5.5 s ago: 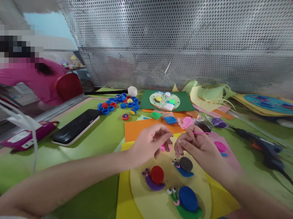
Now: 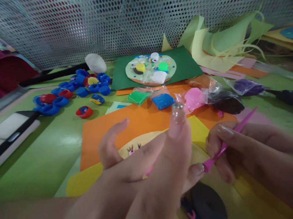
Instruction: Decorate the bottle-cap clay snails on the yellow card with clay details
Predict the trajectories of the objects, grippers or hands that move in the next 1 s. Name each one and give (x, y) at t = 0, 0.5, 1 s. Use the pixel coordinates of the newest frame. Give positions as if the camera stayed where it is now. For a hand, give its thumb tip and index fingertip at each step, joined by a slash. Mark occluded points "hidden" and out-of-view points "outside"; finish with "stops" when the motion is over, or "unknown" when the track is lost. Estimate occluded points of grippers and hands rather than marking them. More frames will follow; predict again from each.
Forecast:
pink plastic sculpting tool: (230, 137) (233, 136) (223, 148)
right hand: (217, 128)/(211, 164) (217, 129)/(217, 169) (207, 135)/(206, 165)

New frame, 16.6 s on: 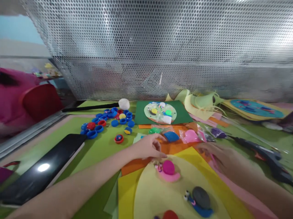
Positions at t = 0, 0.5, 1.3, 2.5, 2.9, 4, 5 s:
pink plastic sculpting tool: (213, 160) hidden hidden (187, 135) (207, 132) (202, 171) (202, 171)
bag of black clay: (208, 137) (208, 137) (208, 137) (208, 137) (207, 139) (203, 146) (224, 186)
left hand: (164, 151)/(164, 148) (165, 147)/(164, 145) (152, 166)/(150, 156) (152, 217)/(143, 163) (147, 193)/(143, 156) (147, 164)/(150, 154) (200, 183)/(209, 162)
right hand: (211, 152)/(196, 151) (202, 152)/(196, 147) (203, 156)/(195, 151) (197, 154)/(189, 148) (207, 159)/(200, 147) (202, 149)/(199, 142) (232, 191)/(221, 174)

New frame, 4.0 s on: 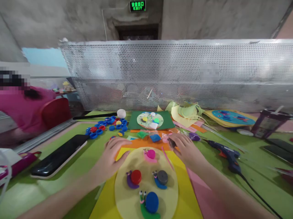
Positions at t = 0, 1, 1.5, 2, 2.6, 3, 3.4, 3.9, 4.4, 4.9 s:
bag of black clay: (172, 143) (167, 160) (168, 165) (166, 168) (172, 158) (174, 152) (176, 147) (177, 142) (177, 142) hidden
left hand: (127, 151)/(130, 145) (156, 161)/(155, 143) (156, 158)/(144, 131) (158, 157)/(139, 129) (149, 146)/(133, 128) (145, 147)/(135, 132) (143, 149)/(137, 137) (152, 170)/(151, 147) (153, 181)/(149, 145) (162, 186)/(154, 145)
right hand: (169, 144)/(167, 139) (168, 160)/(162, 150) (169, 165)/(163, 151) (166, 170)/(160, 153) (168, 156)/(165, 146) (173, 143)/(174, 136) (168, 149)/(167, 139) (156, 174)/(148, 157) (162, 174)/(155, 149) (162, 173)/(161, 142)

